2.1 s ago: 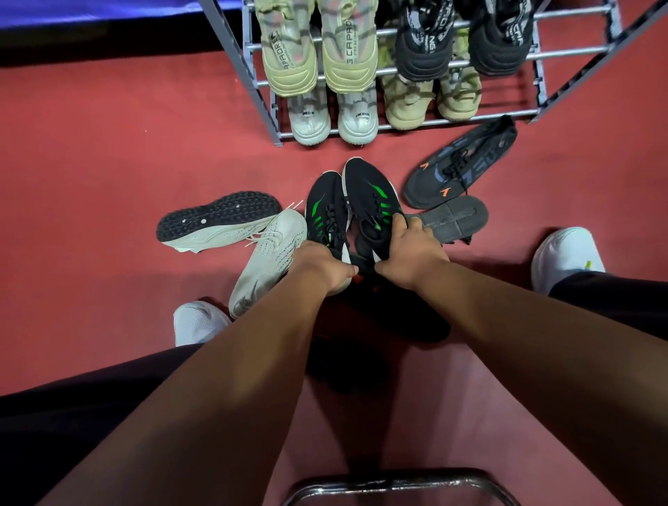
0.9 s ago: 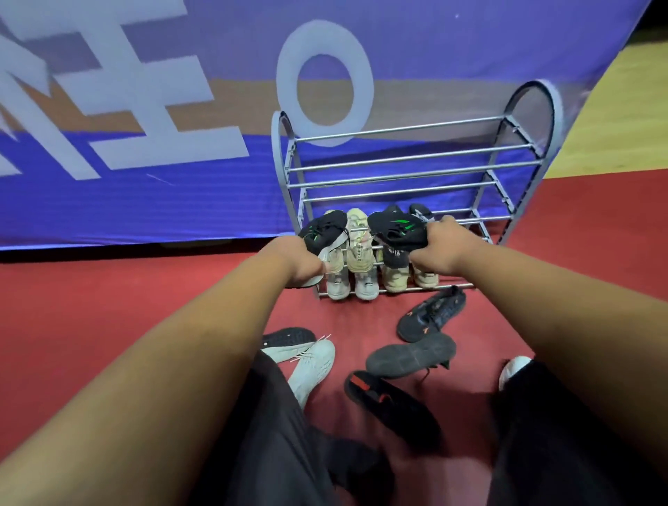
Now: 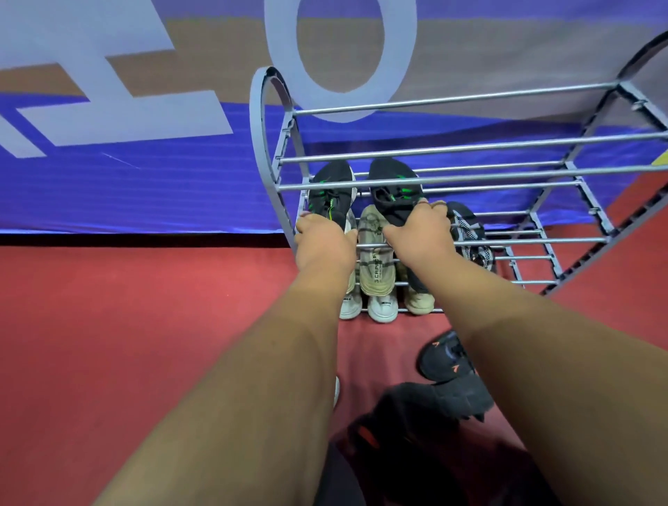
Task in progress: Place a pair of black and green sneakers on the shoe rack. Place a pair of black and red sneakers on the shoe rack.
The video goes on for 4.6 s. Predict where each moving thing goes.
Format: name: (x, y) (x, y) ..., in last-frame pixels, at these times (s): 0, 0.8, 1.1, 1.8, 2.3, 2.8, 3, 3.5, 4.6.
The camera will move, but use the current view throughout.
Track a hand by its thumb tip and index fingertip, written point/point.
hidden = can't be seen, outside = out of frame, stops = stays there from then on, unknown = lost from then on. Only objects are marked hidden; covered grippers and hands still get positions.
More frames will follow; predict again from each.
black and green sneaker: (331, 198) (331, 204) (332, 204) (332, 215) (332, 215) hidden hidden hidden hidden
black and green sneaker: (397, 193) (381, 201) (380, 201) (385, 213) (385, 213) hidden hidden hidden hidden
black and red sneaker: (402, 464) (402, 464) (402, 464) (402, 464) (402, 464) (402, 464) (395, 466) (402, 479) (402, 405)
black and red sneaker: outside outside outside outside outside outside outside outside (324, 386)
left hand: (353, 227)/(298, 215) (356, 242)/(309, 217) (357, 253)/(311, 220) (346, 306)/(328, 309) (331, 418)/(317, 426) outside/(341, 497) (335, 493)/(333, 480) outside/(308, 494) (321, 427)/(299, 408)
right hand: (386, 227)/(415, 215) (372, 245)/(398, 216) (372, 246)/(401, 217) (415, 304)/(433, 302) (401, 404)/(418, 407) (410, 483)/(422, 451) (395, 465)/(408, 444) (403, 455)/(405, 438) (405, 390)/(414, 382)

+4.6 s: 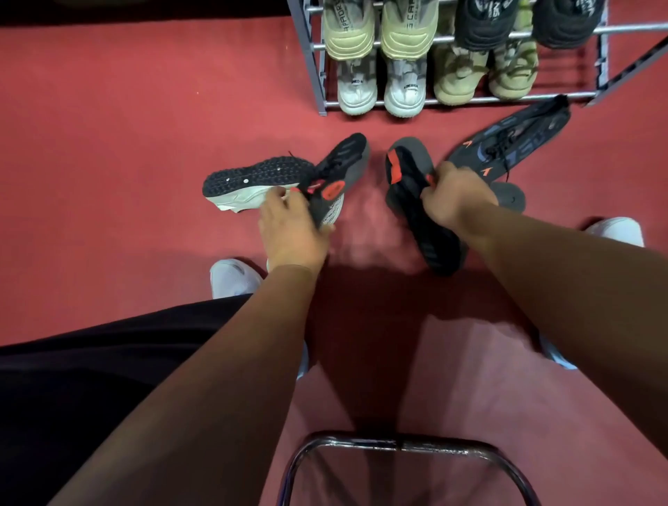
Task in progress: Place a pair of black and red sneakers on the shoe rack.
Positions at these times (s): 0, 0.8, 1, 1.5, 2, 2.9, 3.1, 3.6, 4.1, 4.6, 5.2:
black and red sneaker: (423, 207) (405, 188) (393, 183) (337, 197) (312, 201) (305, 191) (302, 186) (303, 189) (313, 183) outside outside
black and red sneaker: (332, 183) (363, 192) (363, 192) (363, 192) (363, 200) (363, 198) (363, 196) (365, 196) (414, 195) outside outside
left hand: (329, 229)/(303, 210) (357, 219)/(360, 235) (369, 206)/(366, 201) (293, 169)/(294, 168) (304, 207)/(301, 199) (347, 232)/(280, 209) (339, 225)/(275, 207) (335, 239)/(271, 210) (356, 221)/(307, 213) (651, 82)/(538, 77) outside
right hand: (430, 187)/(441, 181) (435, 168)/(443, 174) (419, 169)/(432, 170) (380, 213)/(387, 201) (353, 218)/(368, 234) (350, 262)/(393, 207) (352, 257)/(394, 206) (364, 250)/(397, 195) (413, 232)/(442, 201) outside outside

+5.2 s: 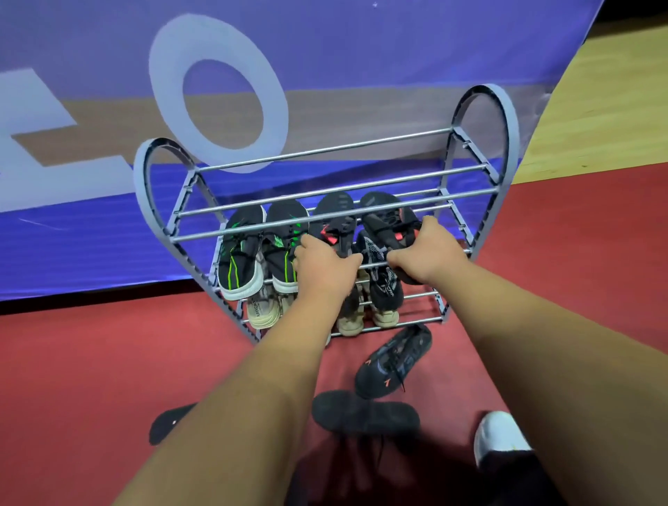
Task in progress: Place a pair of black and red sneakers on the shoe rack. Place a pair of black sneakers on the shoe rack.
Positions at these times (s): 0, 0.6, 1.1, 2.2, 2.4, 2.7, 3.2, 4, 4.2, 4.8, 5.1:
black and red sneaker: (334, 227) (337, 226) (336, 228) (340, 249) stops
black and red sneaker: (391, 227) (382, 223) (377, 224) (384, 244) stops
black sneaker with orange marks: (366, 415) (366, 415) (366, 415) (366, 415) (366, 415) (366, 415) (358, 410) (330, 427) (326, 434) (340, 424) (346, 426)
white sneaker: (247, 463) (247, 463) (247, 463) (247, 463) (247, 463) (247, 463) (246, 458) (263, 447) (268, 449) stops
left hand: (362, 255)/(317, 246) (368, 260)/(318, 238) (365, 271)/(316, 235) (278, 363)/(268, 371) (257, 397)/(253, 407) (257, 449)/(245, 439) (244, 476)/(230, 457) (294, 433)/(288, 419) (322, 431)/(309, 426) (338, 426)/(332, 420) (338, 425)/(330, 423)
right hand: (390, 259)/(414, 239) (368, 263)/(404, 232) (372, 265)/(404, 223) (347, 331)/(368, 309) (329, 374)/(342, 370) (335, 418)/(348, 419) (357, 431)/(365, 404) (338, 432)/(345, 429) (360, 411)/(362, 416) (398, 386)/(398, 362) (396, 380)/(388, 359)

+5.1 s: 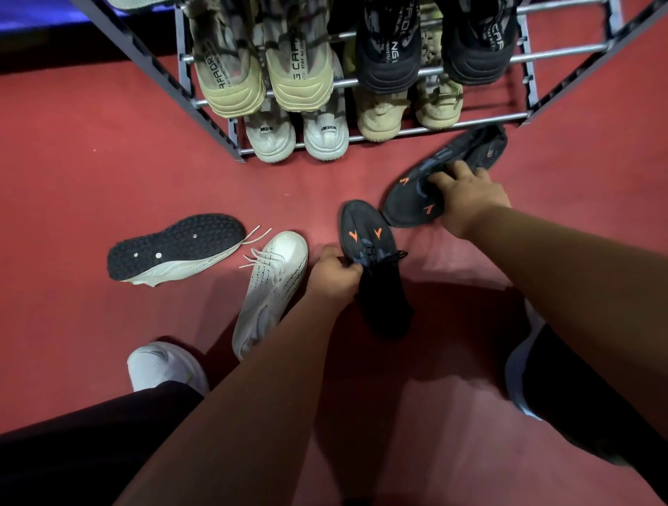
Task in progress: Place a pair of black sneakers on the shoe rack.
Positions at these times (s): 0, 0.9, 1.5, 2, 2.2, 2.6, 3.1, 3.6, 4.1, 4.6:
black sneaker with orange marks: (375, 267) (427, 288) (420, 258) (414, 248) (422, 239) (456, 277) hidden hidden hidden hidden
black sneaker with orange marks: (444, 176) (403, 242) (361, 218) (363, 212) (353, 226) (306, 274) hidden hidden hidden outside
left hand: (362, 264)/(349, 260) (354, 268)/(357, 255) (354, 280)/(319, 231) (362, 271)/(317, 220) (363, 283)/(312, 247) (335, 341)/(299, 311) unknown
right hand: (447, 209)/(437, 179) (403, 217)/(415, 226) (375, 273)/(444, 239) (377, 285)/(432, 232) (388, 277)/(446, 241) (447, 313)/(473, 263) unknown

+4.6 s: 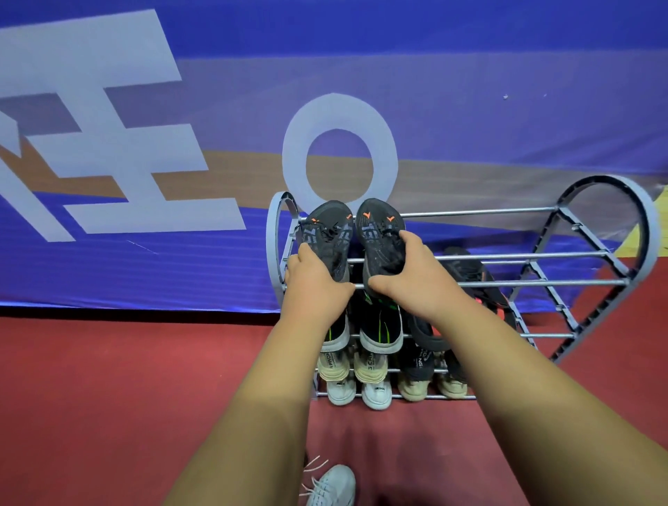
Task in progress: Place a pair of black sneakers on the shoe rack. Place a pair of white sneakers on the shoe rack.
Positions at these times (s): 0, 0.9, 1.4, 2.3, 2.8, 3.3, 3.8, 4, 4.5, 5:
white sneaker: (265, 473) (265, 473) (265, 473) (269, 469) (357, 488) (394, 498) (398, 498) outside outside (588, 312)
white sneaker: (332, 488) (332, 488) (332, 488) (332, 488) (332, 488) outside (328, 496) (339, 490) (391, 467) (467, 287)
left hand: (355, 283)/(307, 244) (293, 363)/(295, 349) (239, 504)/(237, 489) (265, 476)/(254, 470) outside/(349, 498) outside outside outside/(326, 505) outside (506, 335)/(446, 342)
right hand: (371, 280)/(387, 240) (378, 318)/(405, 286) (333, 483)/(351, 474) outside/(320, 497) (339, 494)/(353, 496) outside outside outside outside (631, 358)/outside

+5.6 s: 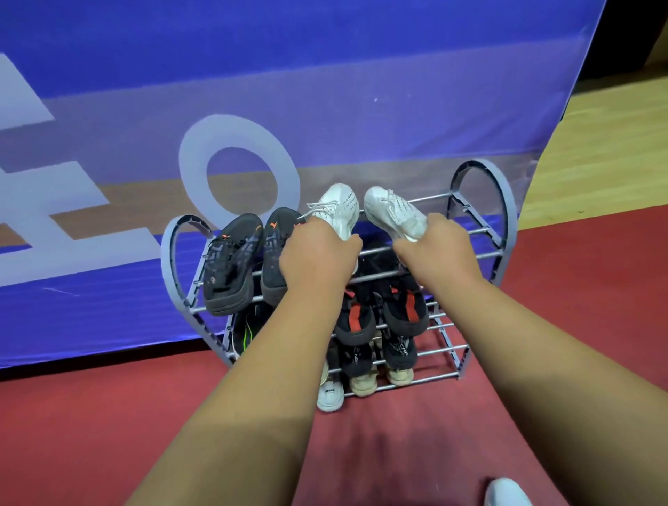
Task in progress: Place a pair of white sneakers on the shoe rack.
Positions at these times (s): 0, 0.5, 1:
white sneaker: (398, 217) (389, 223) (392, 233)
white sneaker: (335, 217) (341, 229) (341, 239)
left hand: (350, 236)/(325, 238) (361, 277)/(330, 242) (346, 283)/(334, 266)
right hand: (401, 244)/(420, 238) (393, 261)/(407, 236) (399, 270)/(412, 266)

